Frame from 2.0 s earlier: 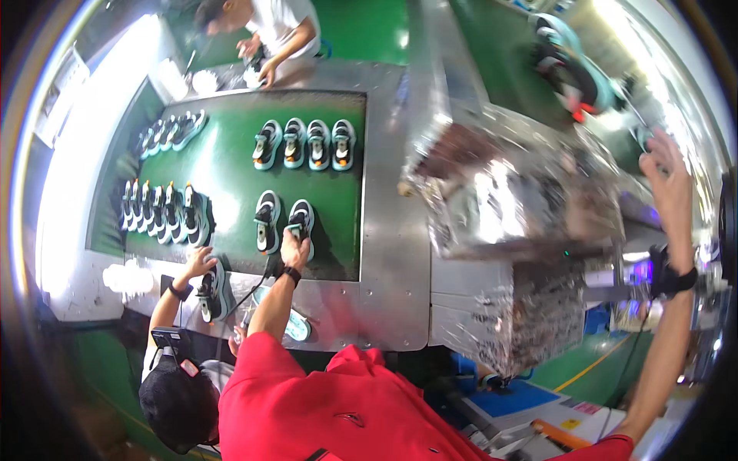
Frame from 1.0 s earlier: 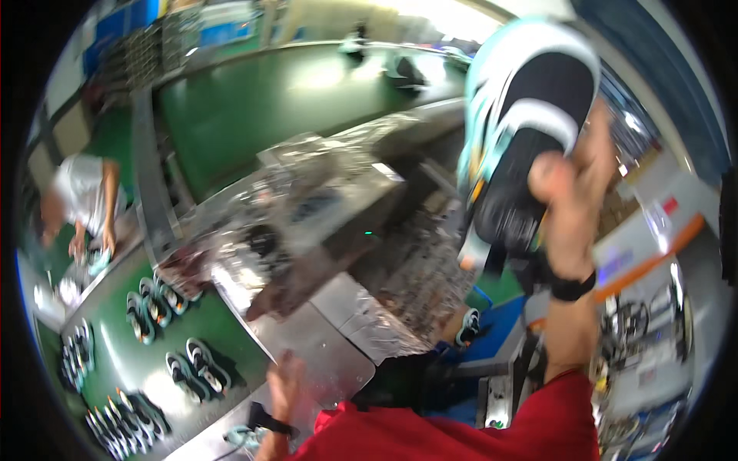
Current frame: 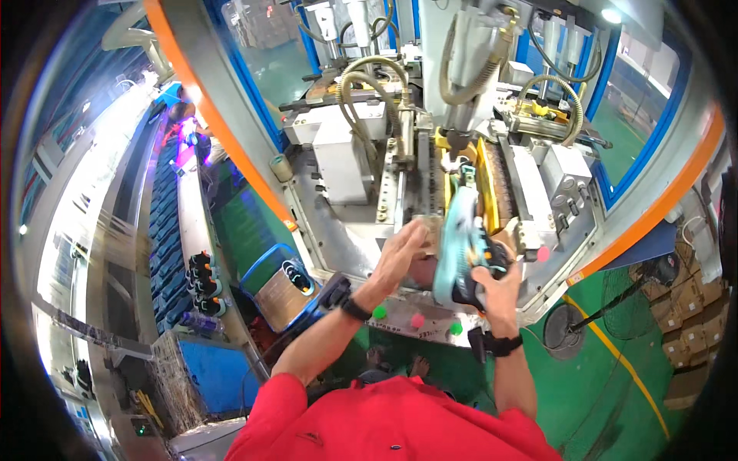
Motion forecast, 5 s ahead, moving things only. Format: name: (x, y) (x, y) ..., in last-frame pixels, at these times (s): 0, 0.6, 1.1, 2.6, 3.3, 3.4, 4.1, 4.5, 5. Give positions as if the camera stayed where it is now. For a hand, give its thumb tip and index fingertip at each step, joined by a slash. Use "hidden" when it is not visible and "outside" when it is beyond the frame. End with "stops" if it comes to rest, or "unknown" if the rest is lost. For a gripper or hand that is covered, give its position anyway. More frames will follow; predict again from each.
black, white and mint sneaker: (467, 251) (546, 238) (439, 182) hidden hidden hidden (427, 175) stops
black, white and mint sneaker: (464, 175) (438, 172) (327, 259) outside outside outside hidden hidden hidden
black, white and mint sneaker: hidden hidden hidden hidden hidden hidden (125, 415) (246, 356) (286, 399)
left hand: (422, 230)/(422, 220) (435, 181)/(428, 175) (317, 303)/(319, 289) outside outside outside (191, 447)/(199, 417) (223, 377)/(250, 354) (264, 418)/(293, 398)
right hand: (475, 269)/(492, 244) (556, 255)/(573, 238) (445, 171)/(459, 163) (148, 330)/(137, 331) unknown

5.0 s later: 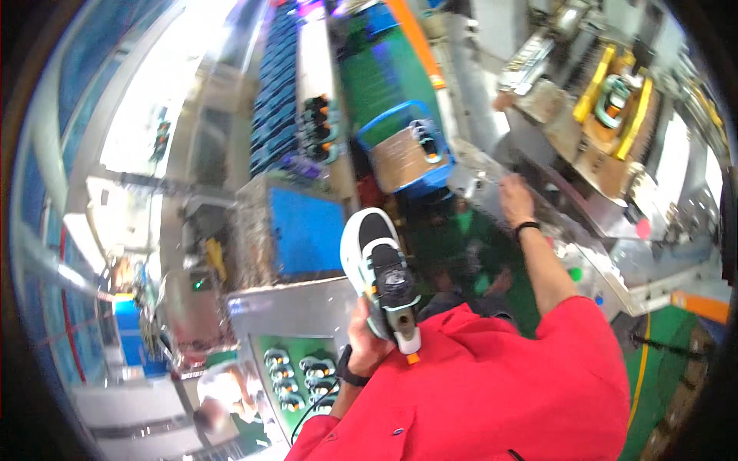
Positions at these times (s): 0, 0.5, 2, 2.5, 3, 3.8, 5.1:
black, white and mint sneaker: (381, 279) (362, 252) (562, 273) (393, 246) (228, 231) (241, 221) (681, 296)
left hand: (348, 297)/(388, 280) (342, 270)/(376, 251) (532, 274)/(556, 283) (410, 273)/(385, 237) (263, 264)/(259, 255) (275, 250)/(271, 244) (626, 130)/(607, 102)
right hand: (501, 188)/(502, 184) (520, 212)/(526, 198) unknown

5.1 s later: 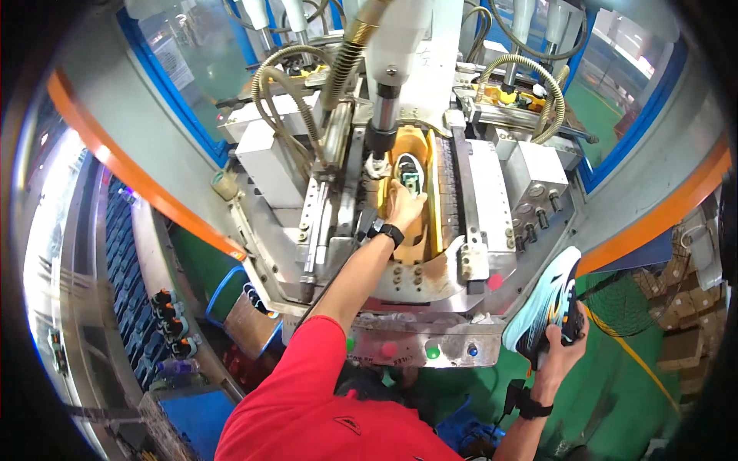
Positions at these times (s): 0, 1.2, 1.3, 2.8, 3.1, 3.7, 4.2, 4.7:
black, white and mint sneaker: (549, 311) (373, 191) (373, 191) hidden hidden hidden hidden hidden
black, white and mint sneaker: (408, 177) (251, 385) (255, 388) outside stops
black, white and mint sneaker: hidden hidden hidden hidden hidden hidden (131, 449) (373, 319)
left hand: (423, 197)/(396, 183) (260, 408)/(261, 398) (267, 408)/(269, 399) outside outside outside outside/(138, 435) (327, 323)/(333, 289)
right hand: (553, 323)/(577, 301) (339, 297)/(337, 294) (333, 319)/(331, 317) unknown

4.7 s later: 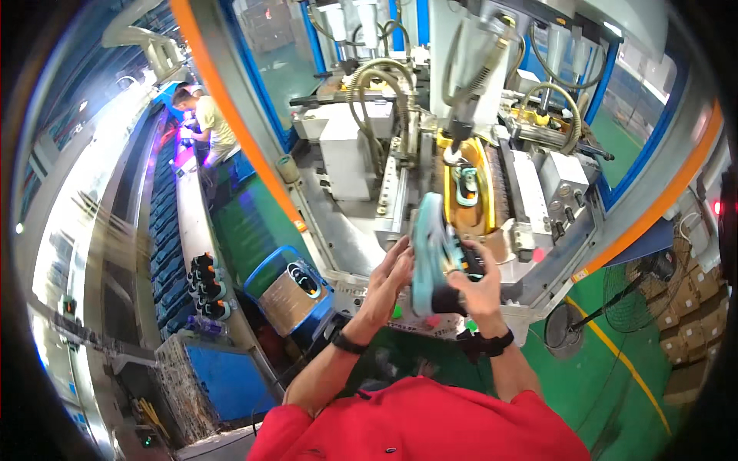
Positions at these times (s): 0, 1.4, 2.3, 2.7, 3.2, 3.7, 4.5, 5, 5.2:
black, white and mint sneaker: (441, 258) (448, 175) (447, 176) (447, 176) hidden hidden hidden hidden hidden
black, white and mint sneaker: (466, 183) (296, 266) (320, 306) (314, 336) (312, 447) outside outside stops
left hand: (404, 257)/(405, 240) (291, 305)/(290, 298) (314, 340)/(312, 333) (323, 356)/(321, 349) (321, 443)/(323, 442) outside outside/(287, 460) (252, 460)/(249, 452) outside/(197, 446)
right hand: (449, 275)/(464, 242) (447, 175)/(460, 163) (375, 304)/(377, 298) (380, 298)/(379, 290) (325, 292)/(317, 281) unknown

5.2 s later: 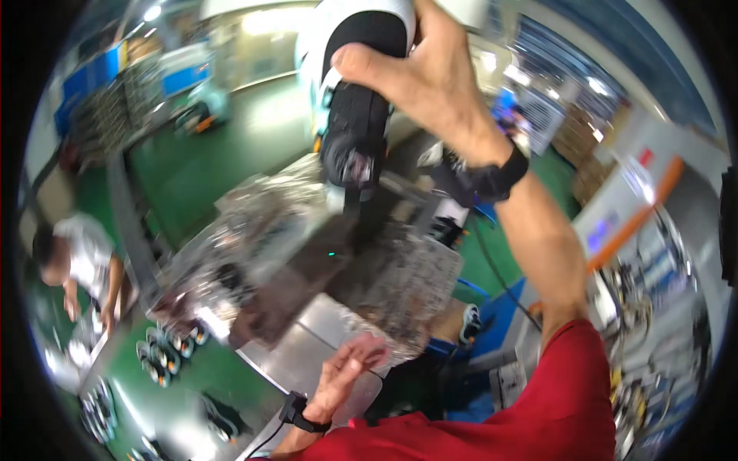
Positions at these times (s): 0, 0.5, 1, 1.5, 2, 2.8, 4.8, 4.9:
black, white and mint sneaker: (355, 86) (575, 359) (594, 440) (608, 444) (587, 393) (590, 391) hidden hidden
black, white and mint sneaker: hidden (593, 391) (593, 391) (594, 389) (580, 358) (561, 382) (217, 348) (200, 331)
left hand: (356, 361)/(369, 333) (571, 361)/(573, 354) (598, 401)/(591, 388) (589, 395)/(586, 391) (560, 366)/(556, 357) (535, 384)/(532, 384) (234, 346)/(234, 349) (217, 332)/(215, 334)
right hand: (339, 65)/(362, 21) (611, 359)/(606, 344) (597, 447)/(601, 446) (613, 449)/(616, 452) (594, 389)/(598, 392) (506, 406)/(510, 404) (284, 122)/(259, 92) (242, 115)/(212, 88)

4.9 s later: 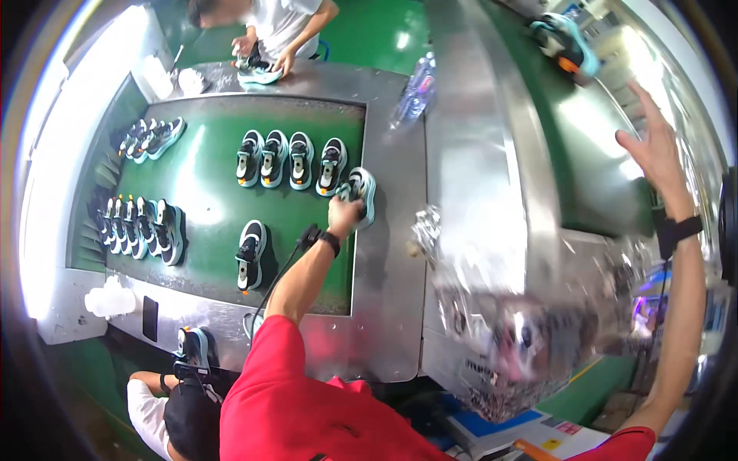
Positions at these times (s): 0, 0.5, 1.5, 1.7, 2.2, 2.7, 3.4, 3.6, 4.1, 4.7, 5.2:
black, white and mint sneaker: (357, 195) (352, 155) (471, 190) hidden hidden hidden hidden hidden hidden hidden hidden
black, white and mint sneaker: (564, 47) (608, 66) (706, 208) hidden outside outside outside outside outside stops
left hand: (359, 202)/(352, 199) (362, 186)/(342, 171) (402, 345)/(402, 340) (488, 425)/(502, 400) outside outside outside outside outside outside outside
right hand: (628, 132)/(630, 80) (629, 93)/(635, 79) unknown

